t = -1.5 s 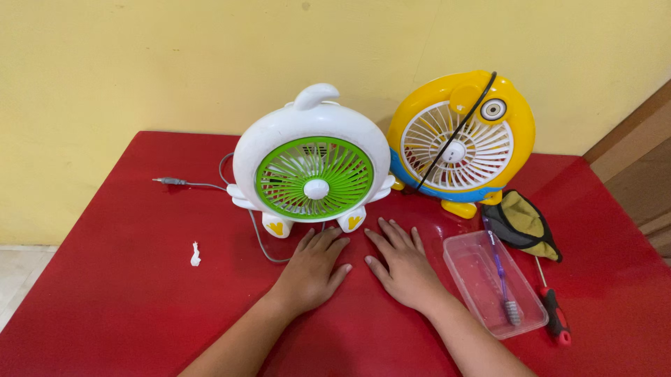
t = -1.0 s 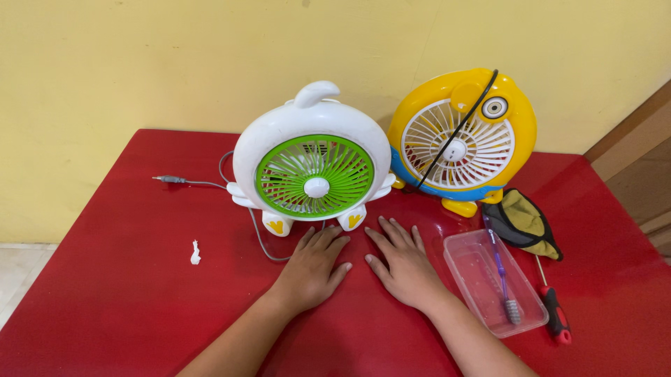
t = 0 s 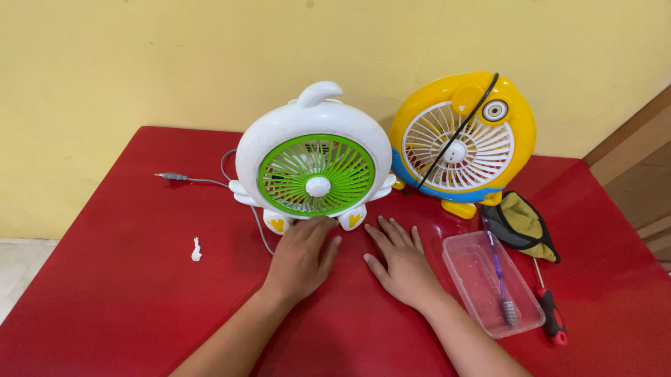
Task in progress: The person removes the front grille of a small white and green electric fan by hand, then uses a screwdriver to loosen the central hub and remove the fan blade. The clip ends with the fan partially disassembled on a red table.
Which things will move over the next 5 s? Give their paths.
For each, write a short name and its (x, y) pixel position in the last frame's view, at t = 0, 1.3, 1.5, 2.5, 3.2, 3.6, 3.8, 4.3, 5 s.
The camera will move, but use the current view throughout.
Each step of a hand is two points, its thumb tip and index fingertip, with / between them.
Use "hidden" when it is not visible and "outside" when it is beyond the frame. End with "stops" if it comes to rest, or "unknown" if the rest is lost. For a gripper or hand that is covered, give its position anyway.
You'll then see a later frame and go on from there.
white and green electric fan: (315, 170) (315, 170) (315, 170) (312, 168) (350, 242) (351, 251) (351, 252) (351, 252) (350, 260)
left hand: (336, 242)/(333, 222) (217, 186)/(170, 169) (150, 179)/(113, 151) (252, 130)/(254, 135) (299, 175)/(286, 203) (305, 188)/(293, 217) (304, 190)/(293, 218) (304, 193)/(290, 219) (337, 226)/(350, 203)
right hand: (368, 259)/(370, 226) (376, 237)/(426, 186) (416, 223)/(481, 171) (349, 157)/(379, 116) (386, 200)/(399, 167) (386, 211)/(394, 188) (385, 212)/(393, 188) (386, 215)/(391, 190) (357, 257)/(367, 191)

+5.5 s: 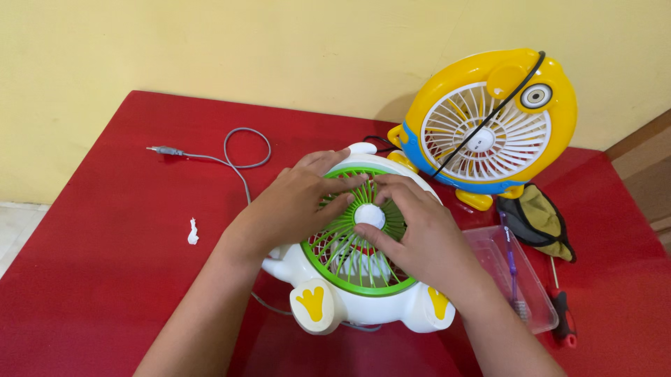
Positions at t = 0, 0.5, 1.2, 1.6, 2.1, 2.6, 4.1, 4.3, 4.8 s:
right hand: (359, 232)/(380, 203) (364, 232)/(382, 209) (369, 231)/(374, 208) (372, 230)/(372, 211) (357, 234)/(378, 208) (359, 229)/(368, 187) (361, 229)/(384, 210) (361, 229)/(385, 210) (362, 229)/(379, 207)

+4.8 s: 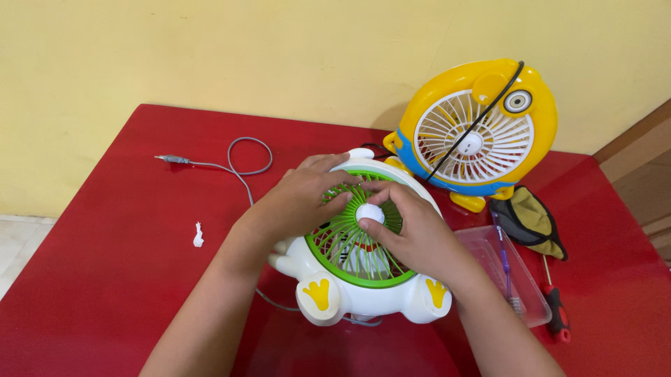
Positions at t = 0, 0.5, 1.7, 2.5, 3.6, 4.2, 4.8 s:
right hand: (360, 226)/(376, 205) (360, 227)/(380, 212) (364, 230)/(370, 202) (374, 226)/(370, 206) (366, 228)/(382, 209) (368, 227)/(375, 208) (373, 228)/(369, 210)

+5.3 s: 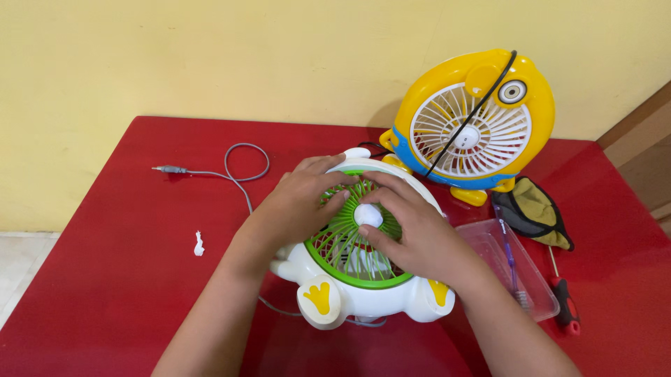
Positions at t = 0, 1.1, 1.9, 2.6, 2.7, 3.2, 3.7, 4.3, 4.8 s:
right hand: (364, 229)/(364, 203) (362, 235)/(357, 217) (361, 231)/(353, 202) (362, 231)/(357, 187) (363, 231)/(357, 186) (368, 229)/(355, 180) (362, 233)/(371, 199) (365, 230)/(378, 210) (368, 229)/(366, 207)

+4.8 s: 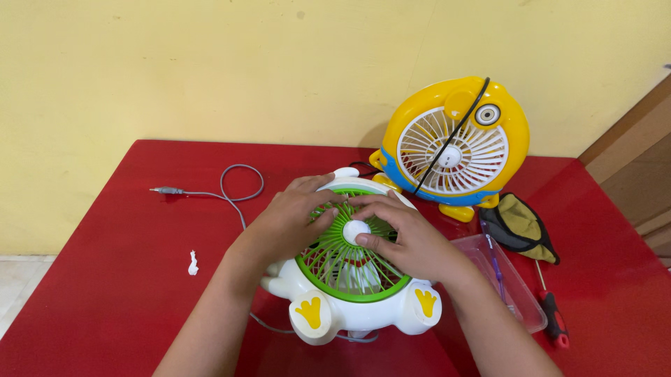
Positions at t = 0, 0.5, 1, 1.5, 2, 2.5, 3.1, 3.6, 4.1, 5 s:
right hand: (357, 242)/(355, 222) (358, 241)/(346, 227) (348, 241)/(368, 207) (350, 244)/(366, 228) (358, 244)/(350, 226) (359, 243)/(350, 225) (354, 244)/(366, 226) (362, 244)/(356, 225) (367, 242)/(349, 228) (362, 246)/(350, 227)

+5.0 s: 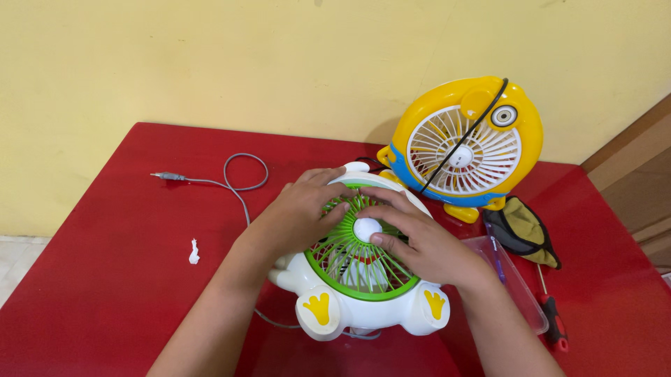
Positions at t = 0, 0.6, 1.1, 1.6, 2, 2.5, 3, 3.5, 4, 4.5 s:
right hand: (370, 242)/(358, 222) (366, 238)/(363, 215) (366, 239)/(366, 218) (374, 240)/(353, 227) (365, 242)/(376, 216) (373, 238)/(368, 219) (370, 238)/(370, 216) (372, 240)/(365, 216) (371, 231)/(373, 213) (374, 228)/(369, 210)

